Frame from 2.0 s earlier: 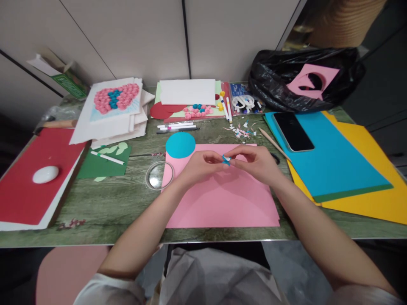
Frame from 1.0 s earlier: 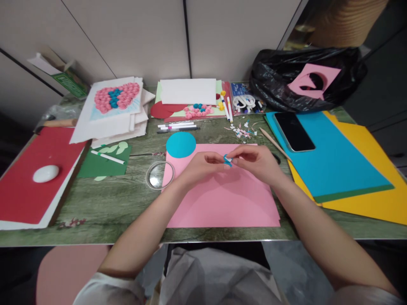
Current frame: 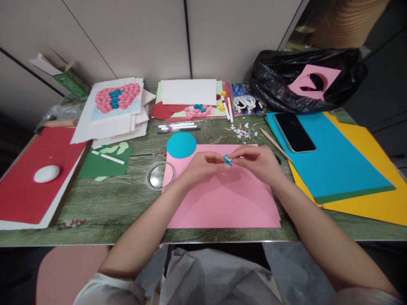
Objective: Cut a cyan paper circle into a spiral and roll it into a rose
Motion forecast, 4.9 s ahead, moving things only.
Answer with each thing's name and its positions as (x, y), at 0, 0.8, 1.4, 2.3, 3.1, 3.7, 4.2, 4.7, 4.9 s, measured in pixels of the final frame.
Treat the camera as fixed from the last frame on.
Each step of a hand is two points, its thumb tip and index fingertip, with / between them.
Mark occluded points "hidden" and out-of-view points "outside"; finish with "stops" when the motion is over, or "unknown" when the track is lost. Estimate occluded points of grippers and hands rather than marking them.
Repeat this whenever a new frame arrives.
cyan rolled paper rose: (228, 160) (227, 160) (227, 162) (230, 168) (233, 175) (230, 162) (229, 163) (229, 160) (222, 152)
small white tape backing strip: hidden hidden hidden (231, 160) (265, 119) (284, 96) hidden hidden hidden
left hand: (229, 167)/(226, 166) (230, 166)/(226, 164) (230, 167)/(227, 167) (233, 174)/(231, 173) (234, 183)/(229, 183) (234, 168)/(227, 169) (235, 170)/(228, 171) (233, 167)/(227, 166) (227, 158)/(222, 158)
right hand: (232, 160)/(228, 158) (232, 160)/(228, 159) (233, 160)/(228, 162) (233, 157)/(233, 159) (348, 54)/(346, 49) (288, 96)/(302, 74) (303, 74)/(315, 58) (301, 78)/(321, 52) (266, 113)/(280, 77)

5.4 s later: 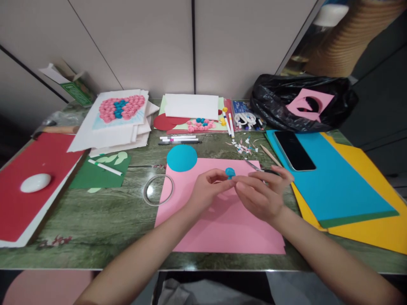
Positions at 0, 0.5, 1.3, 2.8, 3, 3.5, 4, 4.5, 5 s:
cyan rolled paper rose: (230, 174) (233, 178) (234, 182) (233, 182) (234, 181) stops
left hand: (236, 183)/(229, 180) (231, 178)/(231, 185) (231, 180)/(232, 188) (232, 180)/(233, 188) (231, 179)/(233, 187) (230, 179)/(232, 185) (228, 180)/(231, 182) (228, 180)/(230, 185) (229, 178)/(232, 186)
right hand: (237, 182)/(235, 189) (239, 180)/(240, 183) (241, 187)/(255, 165) (242, 185)/(252, 172) (241, 186)/(254, 168) (240, 185)/(250, 160) (236, 184)/(244, 159) (239, 183)/(239, 172) (242, 181)/(237, 182)

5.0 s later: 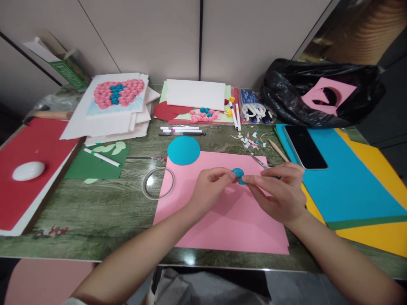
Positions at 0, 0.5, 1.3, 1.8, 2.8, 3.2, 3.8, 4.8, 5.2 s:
cyan rolled paper rose: (238, 175) (239, 177) (240, 176) (239, 177) (239, 177) (239, 179) (239, 176) (240, 177) (228, 166)
left hand: (235, 175)/(239, 183) (236, 175)/(239, 183) (235, 175)/(239, 183) (236, 175)/(239, 182) (234, 176)/(239, 181) (235, 179)/(240, 183) (243, 181)/(243, 185) (240, 182)/(241, 178) (229, 167)/(228, 171)
right hand: (249, 178)/(246, 180) (247, 180)/(251, 172) (246, 182)/(261, 164) (246, 181)/(258, 164) (241, 181)/(249, 155) (240, 181)/(246, 150) (242, 179)/(236, 162) (244, 180)/(233, 164) (260, 156)/(255, 144)

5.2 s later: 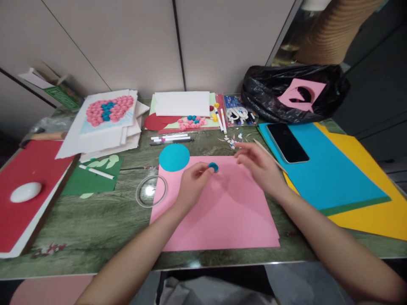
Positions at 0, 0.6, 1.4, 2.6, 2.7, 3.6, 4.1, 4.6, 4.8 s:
cyan rolled paper rose: (214, 168) (207, 163) (213, 166) (215, 162) stops
wooden stick: (270, 156) (255, 150) (245, 202) (232, 175) (229, 173) stops
left hand: (214, 169)/(215, 173) (207, 164)/(210, 167) (212, 171)/(215, 168) (211, 173)/(215, 160) (210, 174)/(216, 160) (212, 176)/(217, 154) (217, 183)/(220, 156) (220, 182)/(219, 153) (222, 181)/(217, 152)
right hand: (241, 156)/(236, 146) (254, 153)/(256, 155) (229, 187)/(237, 195) (232, 176)/(225, 174) (232, 177)/(225, 173) (232, 173)/(227, 169) (234, 177)/(225, 168) (229, 176)/(223, 173) (228, 175)/(223, 175)

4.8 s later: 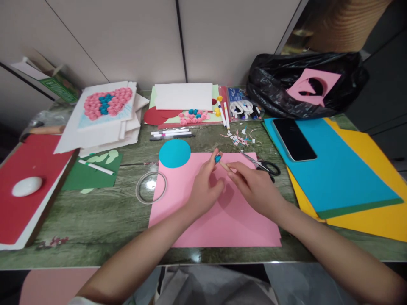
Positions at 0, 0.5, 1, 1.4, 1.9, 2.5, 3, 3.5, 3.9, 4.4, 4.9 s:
cyan rolled paper rose: (218, 158) (217, 159) (215, 163) (216, 164) (211, 159) (224, 171) (225, 172) (225, 171) (223, 172) stops
wooden stick: (230, 169) (227, 167) (223, 170) (224, 171) (260, 168) (277, 156) stops
left hand: (223, 179)/(219, 148) (217, 171)/(211, 148) (216, 169)/(215, 156) (215, 169)/(218, 160) (212, 162)/(207, 152) (225, 175)/(220, 165) (218, 180)/(221, 168) (225, 177)/(221, 167) (222, 171)/(219, 168) (226, 177)/(221, 168) (225, 178)/(221, 168)
right hand: (230, 173)/(224, 173) (233, 173)/(226, 164) (235, 180)/(226, 169) (229, 180)/(226, 172) (246, 154)/(245, 156) (223, 175)/(219, 159) (224, 175)/(218, 169) (223, 175)/(220, 172) (223, 173)/(216, 172) (225, 170)/(218, 174) (223, 173)/(217, 173)

